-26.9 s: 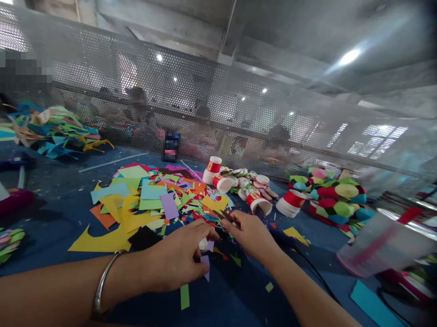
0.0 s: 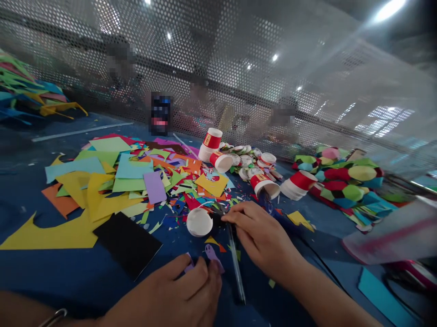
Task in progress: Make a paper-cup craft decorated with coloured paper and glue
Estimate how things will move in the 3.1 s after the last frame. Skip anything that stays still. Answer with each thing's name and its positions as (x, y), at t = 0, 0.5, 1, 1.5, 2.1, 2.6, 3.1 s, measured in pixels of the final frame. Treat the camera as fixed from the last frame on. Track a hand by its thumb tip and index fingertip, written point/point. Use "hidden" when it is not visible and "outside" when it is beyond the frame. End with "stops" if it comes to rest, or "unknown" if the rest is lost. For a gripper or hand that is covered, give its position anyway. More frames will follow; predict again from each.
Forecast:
small purple paper figure: (212, 255) (212, 255) (214, 255) (218, 254) (219, 233) (193, 178) (120, 109)
left hand: (213, 298)/(222, 280) (213, 305)/(220, 285) (214, 303)/(220, 285) (212, 296)/(218, 289) (216, 245)/(214, 239) (197, 185)/(192, 188) (121, 119)/(123, 117)
right hand: (240, 224)/(221, 220) (221, 249)/(209, 247) (222, 248)/(214, 248) (225, 248)/(220, 248) (227, 225)/(227, 224) (219, 197)/(219, 196) (223, 201)/(222, 201)

